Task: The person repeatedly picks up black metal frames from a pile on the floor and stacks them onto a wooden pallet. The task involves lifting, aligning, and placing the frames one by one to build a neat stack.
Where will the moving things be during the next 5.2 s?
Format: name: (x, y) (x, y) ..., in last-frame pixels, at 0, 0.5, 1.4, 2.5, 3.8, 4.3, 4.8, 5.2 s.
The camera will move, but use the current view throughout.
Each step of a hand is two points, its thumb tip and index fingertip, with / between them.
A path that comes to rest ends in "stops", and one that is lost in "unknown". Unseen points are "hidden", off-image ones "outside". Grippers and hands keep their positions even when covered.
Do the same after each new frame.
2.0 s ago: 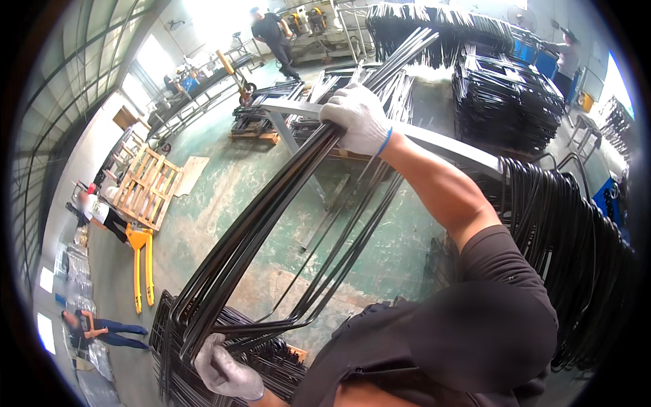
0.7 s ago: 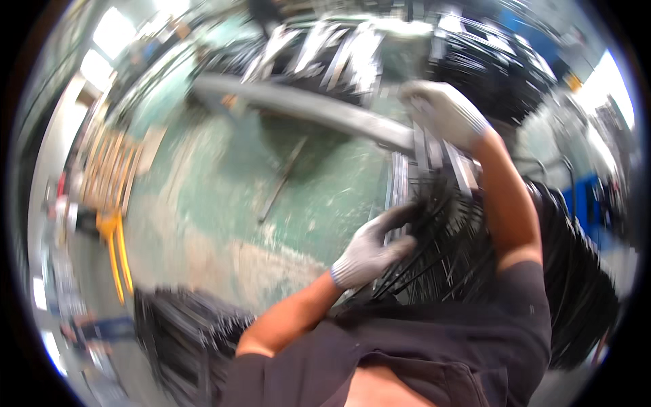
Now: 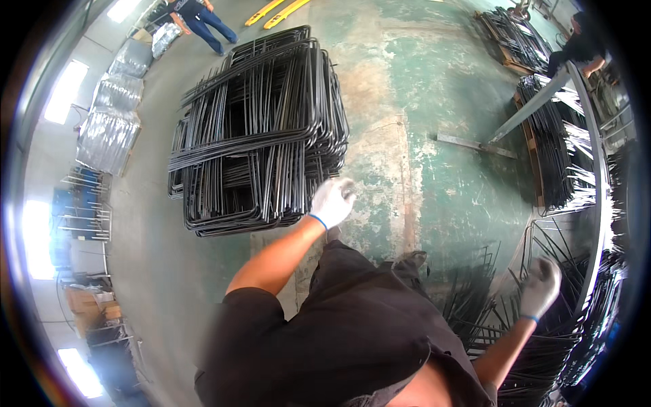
bundle of black U-shaped metal frames: (308, 94) (325, 94) (334, 142) (523, 222) outside (526, 339) hidden hidden
left hand: (354, 195)/(351, 184) (293, 154)/(290, 133) (280, 218)/(282, 210) (329, 193)/(327, 188) (512, 284)/(517, 288) (497, 209)/(502, 214) (444, 95)/(448, 97) (430, 64)/(429, 65)
right hand: (538, 263)/(541, 262) (395, 259)/(400, 259) (324, 157)/(326, 156) (512, 239)/(514, 218) unknown

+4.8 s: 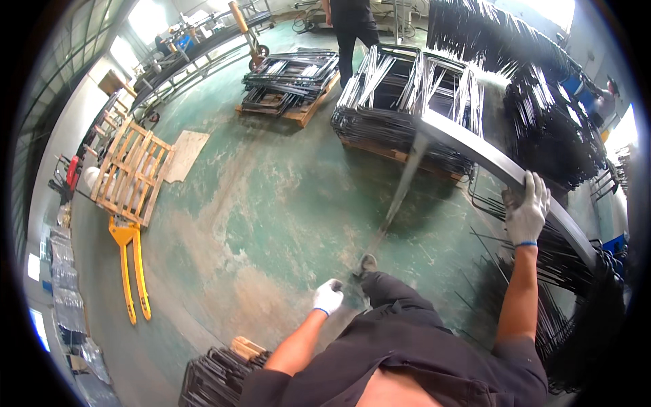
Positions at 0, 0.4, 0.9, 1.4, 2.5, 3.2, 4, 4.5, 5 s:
left hand: (339, 292)/(341, 285) (287, 265)/(286, 263) (258, 167)/(261, 167) (258, 146)/(260, 147) (292, 83)/(293, 84) (312, 66)/(312, 68) (318, 57)/(318, 59) (316, 55)/(316, 56) (319, 65)/(318, 68)
right hand: (513, 190)/(531, 171) (393, 127)/(411, 120) (352, 140)/(363, 146) (352, 128)/(358, 135) (360, 81)/(364, 86) (372, 57)/(375, 60) (366, 42)/(369, 46) stops

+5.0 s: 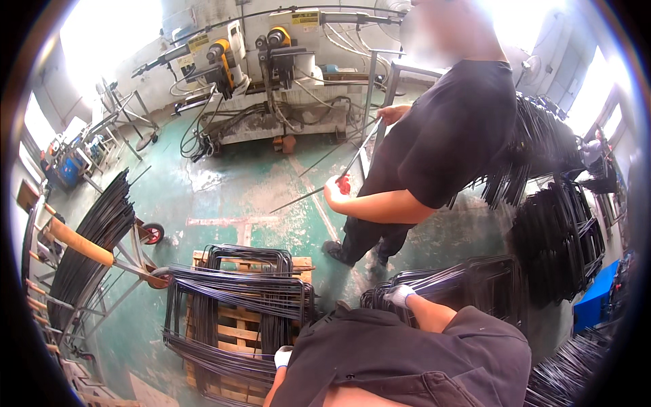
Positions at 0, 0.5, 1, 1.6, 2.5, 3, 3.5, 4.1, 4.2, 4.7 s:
left hand: (296, 347)/(293, 346) (285, 347)/(283, 344) (294, 352)/(293, 348) (301, 355)/(299, 351) (292, 346)/(292, 344) (281, 339)/(282, 343) (295, 352)/(292, 351) (291, 348)/(289, 347) (290, 345)/(288, 344) (286, 350)/(283, 348)

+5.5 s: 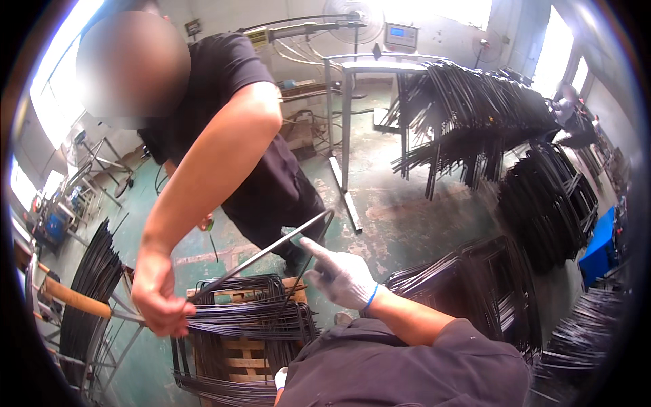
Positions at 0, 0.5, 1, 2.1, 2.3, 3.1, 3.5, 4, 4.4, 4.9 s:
left hand: (297, 367)/(293, 368) (297, 365)/(294, 365) (301, 392)/(301, 390) (318, 396)/(317, 394) (326, 402)/(324, 401) (315, 382)/(313, 381) (324, 400)/(321, 398) outside outside outside
right hand: (313, 273)/(306, 239) (303, 310)/(293, 292) (318, 336)/(307, 321) (379, 339)/(377, 326) (396, 329)/(397, 320) (381, 309)/(383, 302) (384, 310)/(385, 307) (374, 344)/(375, 337) (387, 391)/(385, 385) outside

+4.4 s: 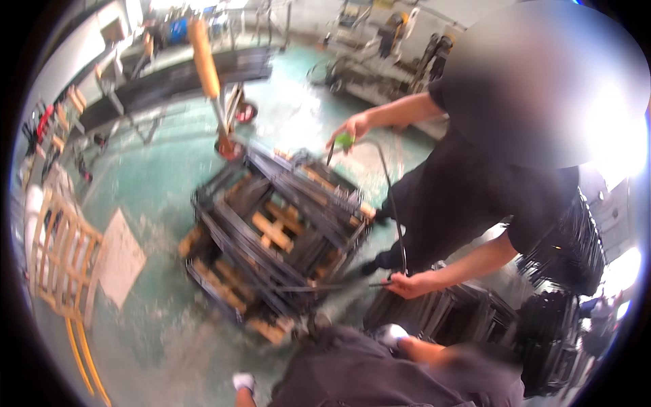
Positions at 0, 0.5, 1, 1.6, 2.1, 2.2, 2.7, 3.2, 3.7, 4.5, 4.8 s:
left hand: (252, 377)/(251, 375) (243, 374)/(245, 371) (211, 380)/(213, 376) outside/(217, 406) (196, 404)/(199, 403) outside/(201, 406) outside outside outside outside outside
right hand: (376, 339)/(376, 334) (293, 354)/(296, 330) outside/(290, 394) outside outside outside outside outside outside outside/(224, 401) (207, 387)/(213, 382)

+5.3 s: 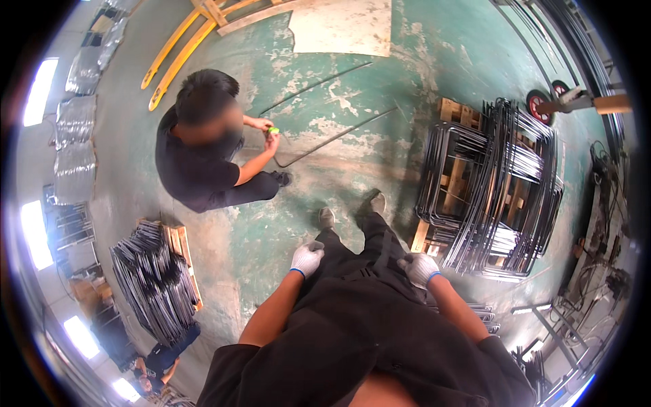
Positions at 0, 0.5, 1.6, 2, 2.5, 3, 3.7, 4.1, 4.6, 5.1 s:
left hand: (320, 249)/(321, 247) (312, 238)/(313, 234) (291, 237)/(294, 234) (294, 243)/(297, 241) (296, 239)/(297, 238) (297, 240)/(298, 239) (292, 238)/(294, 234) (290, 234)/(291, 229) (289, 230)/(291, 226) (288, 226)/(291, 222)
right hand: (400, 262)/(405, 260) (405, 243)/(411, 244) (409, 253)/(414, 254) (410, 253)/(416, 251) (412, 249)/(417, 250) (410, 253)/(414, 253) (406, 255)/(410, 255) (404, 262)/(409, 265) stops

